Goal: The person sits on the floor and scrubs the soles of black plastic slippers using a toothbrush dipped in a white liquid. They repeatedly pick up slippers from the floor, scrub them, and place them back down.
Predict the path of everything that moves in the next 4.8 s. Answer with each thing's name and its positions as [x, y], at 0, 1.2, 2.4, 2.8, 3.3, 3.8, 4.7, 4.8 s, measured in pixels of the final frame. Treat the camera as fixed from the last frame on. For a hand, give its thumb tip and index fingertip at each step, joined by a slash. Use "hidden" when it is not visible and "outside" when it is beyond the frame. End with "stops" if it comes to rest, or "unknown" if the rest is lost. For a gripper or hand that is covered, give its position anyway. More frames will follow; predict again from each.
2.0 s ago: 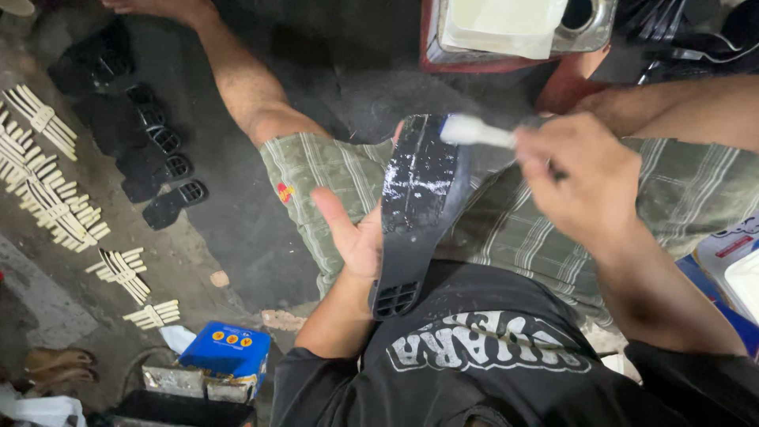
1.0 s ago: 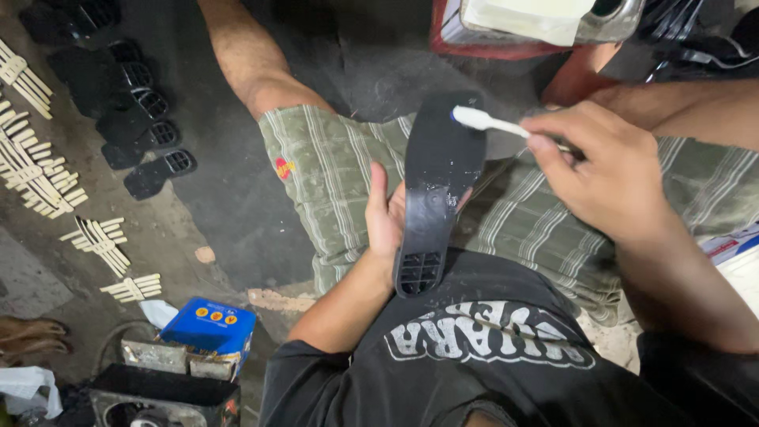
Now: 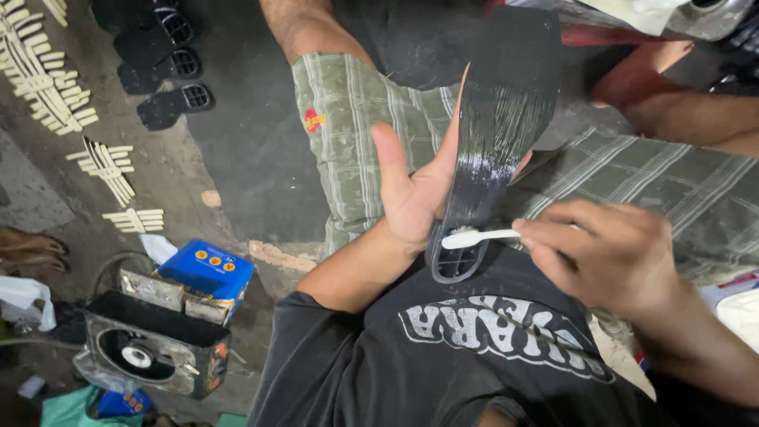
white and blue toothbrush: [500, 234] outside [545, 167] [547, 143] [497, 203] [617, 58] [593, 85] [642, 51]
black plastic slipper sole: [492, 148] [435, 80] [396, 68] [362, 180] [413, 202] [178, 108] [148, 109] [153, 118]
left hand: [360, 130]/[478, 77] [439, 158]/[450, 110] [426, 180]/[424, 88] [463, 189]/[434, 101] [439, 165]/[416, 117] [311, 168]/[225, 76] [158, 126]/[177, 117] [163, 89]/[166, 75]
right hand: [531, 242]/[523, 231] [657, 18]/outside [558, 163]/[564, 154] [556, 147]/[565, 133] [514, 196]/[516, 183] [621, 73]/[625, 66] [604, 108]/[607, 102] [628, 82]/[642, 75]

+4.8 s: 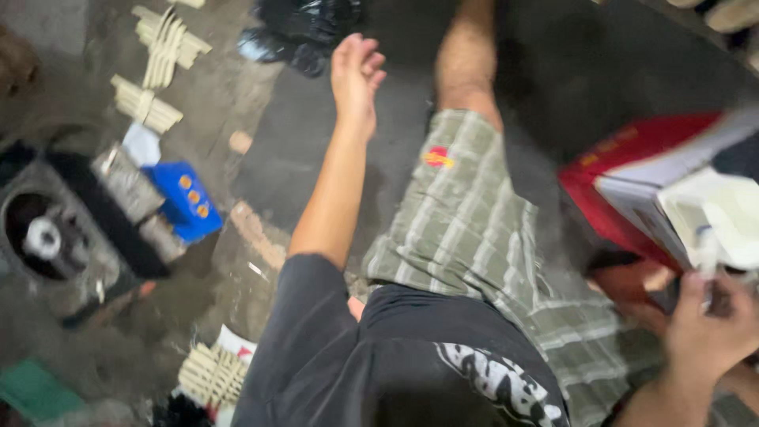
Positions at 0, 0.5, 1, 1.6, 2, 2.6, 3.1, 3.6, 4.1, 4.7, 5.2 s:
white and blue toothbrush: [707, 268] outside outside [742, 279] [722, 278] [692, 277] [742, 283] [743, 285] [745, 282] [718, 297] [698, 309]
black plastic slipper sole: [738, 154] [738, 161] outside [525, 185] [509, 264] [546, 280] [542, 288] [526, 274] [520, 258] [529, 271] [560, 245]
left hand: [356, 36]/[357, 28] [670, 426]/[702, 349] outside/[719, 308] [595, 187]/[644, 172] [552, 218]/[588, 260] [570, 211]/[639, 230] [561, 214]/[640, 242] [533, 200]/[628, 228] [517, 186]/[604, 237] [534, 220]/[592, 264] [542, 189]/[628, 229]
right hand: [686, 282]/[694, 284] outside outside [719, 276]/outside outside [688, 293]/[699, 285] [735, 304]/[750, 300] [734, 305]/[748, 297] [752, 304]/outside outside [703, 320]/[713, 304]

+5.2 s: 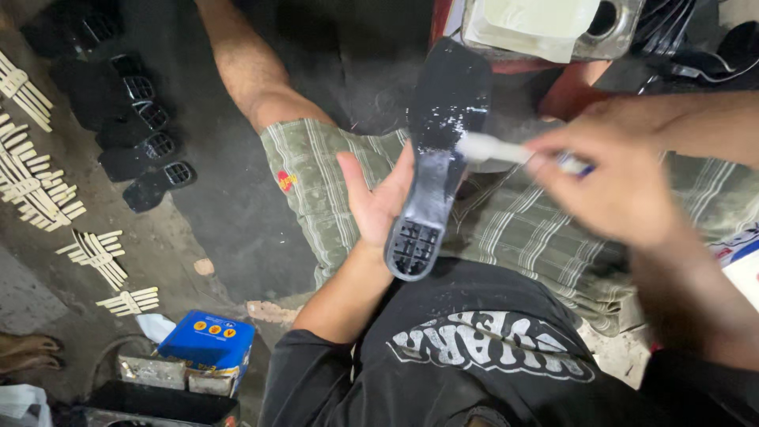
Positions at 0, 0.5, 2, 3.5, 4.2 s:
white and blue toothbrush: [522, 154] [498, 155] [499, 230] [516, 181] [523, 165]
black plastic slipper sole: [438, 160] [470, 169] [423, 122] [384, 69] [313, 154]
left hand: [332, 157]/[438, 122] [345, 166]/[464, 143] [293, 138]/[410, 82] [407, 190]/[413, 141] [432, 216]/[411, 138]
right hand: [531, 161]/[531, 141] [512, 163]/[507, 148] [509, 233]/[508, 211] [521, 186]/[519, 171] [534, 167]/[546, 155]

